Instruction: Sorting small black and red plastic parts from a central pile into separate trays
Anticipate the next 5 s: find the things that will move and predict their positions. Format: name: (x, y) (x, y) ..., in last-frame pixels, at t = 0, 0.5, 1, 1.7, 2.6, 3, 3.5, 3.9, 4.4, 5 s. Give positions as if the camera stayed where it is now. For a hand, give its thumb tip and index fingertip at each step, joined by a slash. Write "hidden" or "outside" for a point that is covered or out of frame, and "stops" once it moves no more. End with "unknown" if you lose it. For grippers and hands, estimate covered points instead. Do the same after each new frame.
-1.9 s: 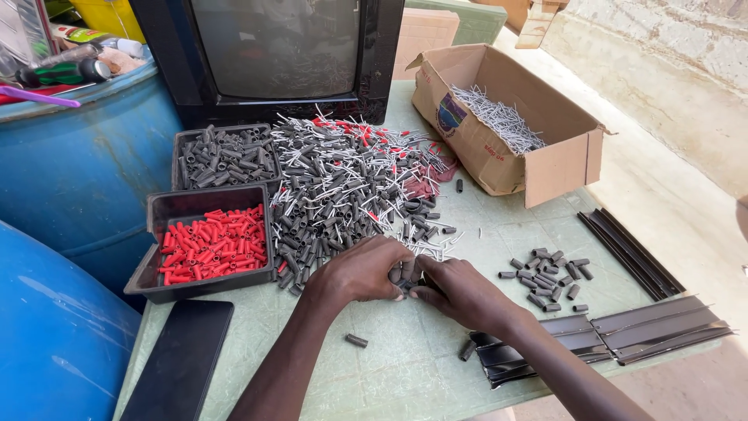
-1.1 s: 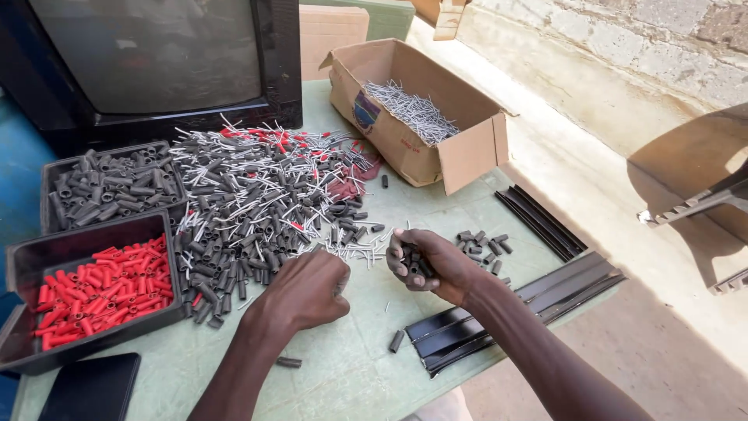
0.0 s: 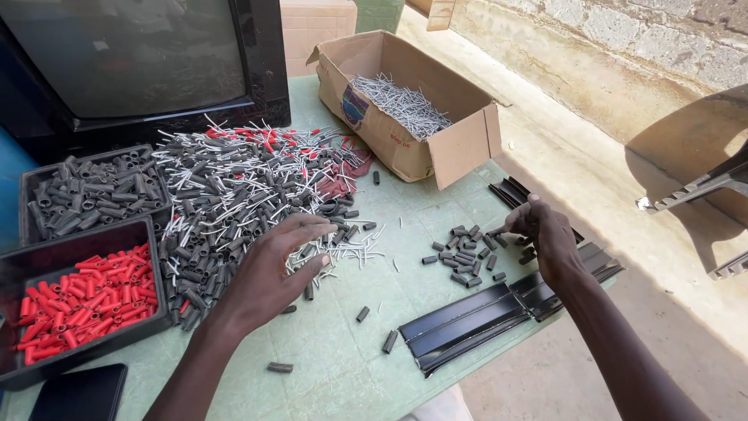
handful of black plastic tubes: hidden hidden hidden hidden hidden (328, 230) (374, 197) (336, 204) (373, 184) (352, 200)
handful of black plastic tubes: hidden hidden hidden hidden hidden hidden hidden (284, 218) (282, 221) (335, 221)
left hand: (325, 256)/(334, 231) (310, 281)/(327, 266) (308, 278)/(318, 267) (315, 275)/(321, 262) (319, 272)/(318, 265) (307, 247)/(309, 235) (321, 249)/(314, 244) (302, 205)/(302, 198) (261, 192)/(285, 206) (339, 235)/(337, 231)
right hand: (531, 194)/(506, 218) (416, 295)/(410, 281) (364, 313)/(359, 315) (363, 260)/(359, 250) (355, 239)/(349, 232) (334, 243)/(325, 229) (362, 186)/(352, 180) (326, 216)/(323, 200) (374, 163)/(360, 171) (342, 206)/(351, 202)

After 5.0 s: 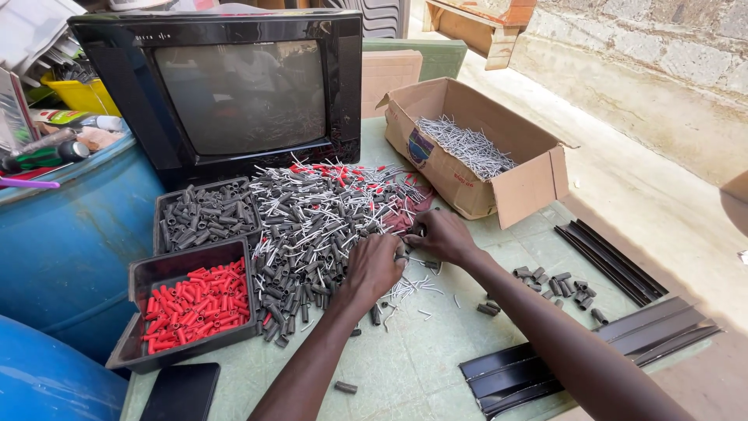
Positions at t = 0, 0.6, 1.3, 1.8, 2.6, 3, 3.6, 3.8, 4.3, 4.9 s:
handful of black plastic tubes: (416, 232) (445, 228) (500, 230) (576, 281) hidden hidden hidden hidden hidden hidden
handful of black plastic tubes: (399, 250) (371, 237) hidden hidden hidden hidden hidden hidden hidden hidden
left hand: (402, 263)/(400, 260) (371, 217)/(377, 223) (391, 238)/(389, 236) (464, 232)/(464, 243) (460, 242)/(467, 236) (370, 246)/(379, 230) (357, 278)/(369, 265) (356, 282)/(366, 272) (369, 282)/(380, 277) (365, 270)/(366, 235)
right hand: (407, 237)/(414, 234) (431, 200)/(426, 220) (497, 197)/(476, 214) (556, 233)/(544, 248) (484, 252)/(475, 247) (443, 257)/(442, 252) (429, 266)/(421, 263) (397, 271)/(394, 264) (463, 238)/(452, 235) (378, 257)/(380, 274)

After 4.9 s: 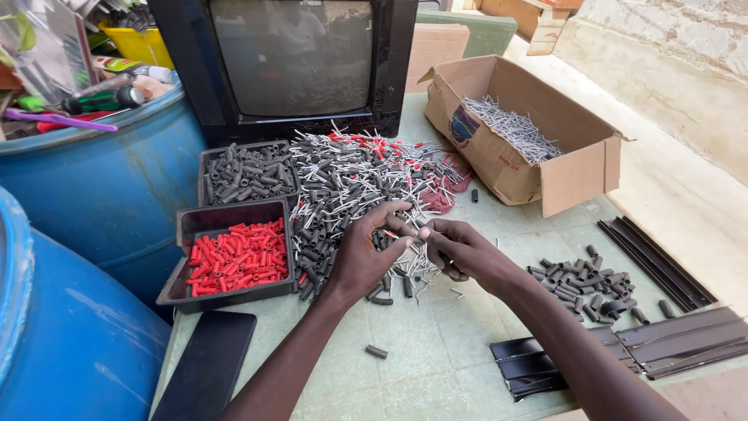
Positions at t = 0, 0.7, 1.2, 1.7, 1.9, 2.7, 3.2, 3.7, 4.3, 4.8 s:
handful of black plastic tubes: hidden hidden (447, 260) (407, 259) (428, 262) hidden hidden hidden (467, 266) (503, 270)
left hand: (409, 242)/(414, 206) (384, 303)/(393, 278) (375, 254)/(386, 245) (374, 301)/(382, 300) (370, 309)/(375, 310) (375, 307)/(368, 310) (367, 335)/(364, 325) (365, 257)/(376, 267) (381, 283)/(379, 271) (367, 257)/(369, 258)
right hand: (421, 231)/(421, 247) (410, 287)/(424, 286) (435, 228)/(425, 250) (406, 269)/(407, 256) (411, 252)/(409, 254) (396, 235)/(395, 247) (391, 286)/(383, 264) (387, 293)/(389, 278) (450, 228)/(440, 259) (375, 352)/(389, 346)

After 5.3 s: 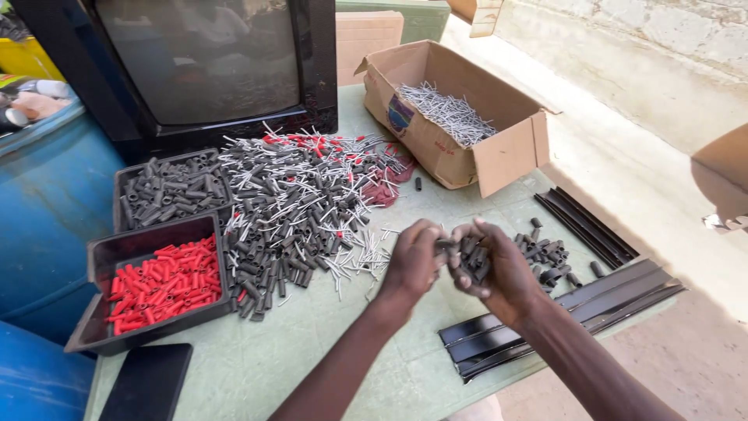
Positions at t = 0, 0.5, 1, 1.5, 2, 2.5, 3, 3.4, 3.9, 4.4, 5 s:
handful of black plastic tubes: (472, 257) (536, 260) hidden hidden hidden hidden hidden hidden hidden hidden hidden
left hand: (437, 231)/(449, 241) (520, 218)/(523, 236) (362, 257)/(367, 251) (339, 280)/(340, 283) (346, 280)/(334, 287) (365, 281)/(361, 253) (363, 284)/(360, 253) (361, 262)/(372, 252) (359, 273)/(364, 262) (349, 248)/(354, 242) (357, 272)/(352, 262)
right hand: (480, 219)/(456, 238) (538, 208)/(519, 237) (410, 252)/(415, 258) (370, 268)/(368, 265) (407, 253)/(410, 253) (409, 264)/(409, 235) (399, 264)/(396, 242) (411, 242)/(402, 232) (411, 271)/(409, 268) (402, 236)/(395, 234) (406, 241)/(400, 242)

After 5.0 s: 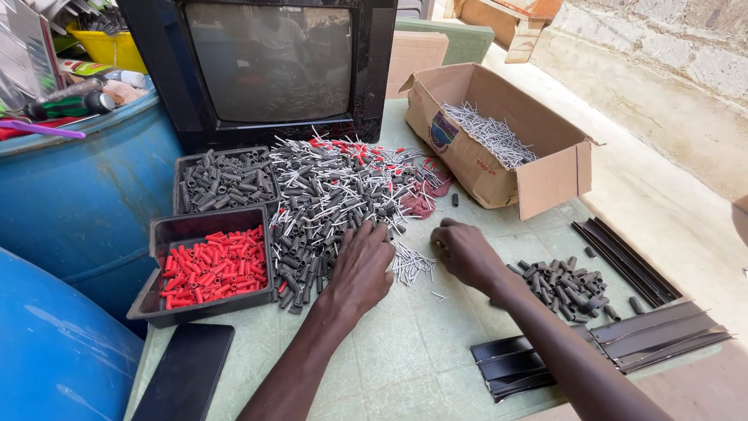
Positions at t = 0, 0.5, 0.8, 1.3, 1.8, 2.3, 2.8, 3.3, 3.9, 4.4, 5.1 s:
bunch of white wire pieces: (410, 264) (410, 264) (408, 266) (409, 259) (412, 256) (407, 251) (419, 233) (436, 251) (499, 148) hidden hidden
left hand: (391, 275)/(387, 265) (394, 277)/(395, 258) (394, 274)/(397, 254) (399, 266)/(393, 263) (392, 265)/(400, 262) (402, 266)/(405, 244) (418, 260)/(428, 246) (426, 251)/(435, 205) (371, 228)/(380, 195) (399, 261)/(408, 263) (381, 250)/(394, 241)
right hand: (441, 252)/(434, 252) (428, 282)/(432, 260) (427, 273)/(426, 260) (411, 273)/(412, 259) (400, 269)/(405, 254) (401, 265)/(397, 247) (421, 212)/(413, 234) (451, 189)/(457, 205) (487, 140)/(486, 142) (448, 303)/(444, 300) (442, 272)/(440, 271)

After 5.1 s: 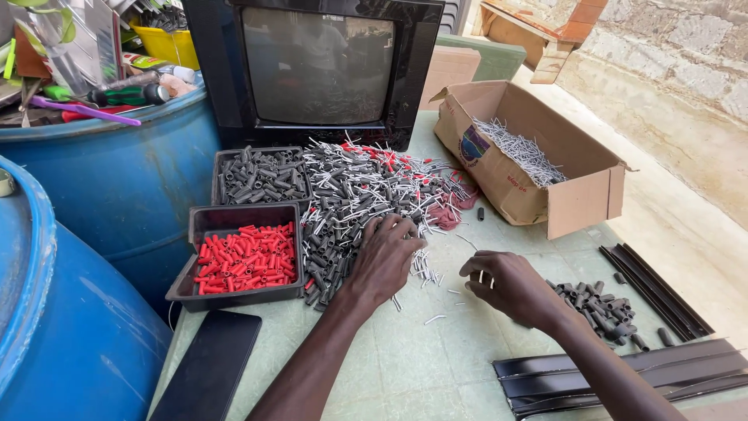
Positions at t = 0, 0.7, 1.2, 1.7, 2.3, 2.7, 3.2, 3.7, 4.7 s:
small red plastic tube: hidden (409, 262) (410, 265) (402, 214) hidden hidden hidden hidden hidden
left hand: (408, 256)/(422, 249) (398, 249)/(401, 251) (382, 234)/(395, 239) (385, 238)/(397, 239) (374, 237)/(378, 247) (366, 231)/(382, 223) (367, 238)/(382, 227) (365, 239)/(378, 231) (382, 238)/(377, 230)
right hand: (471, 283)/(469, 283) (418, 266)/(417, 260) (417, 262)/(407, 261) (401, 224)/(403, 216) (404, 251)/(407, 242) (405, 276)/(410, 271) (385, 262)/(388, 243) (402, 230)/(396, 225) (391, 235)/(390, 230)

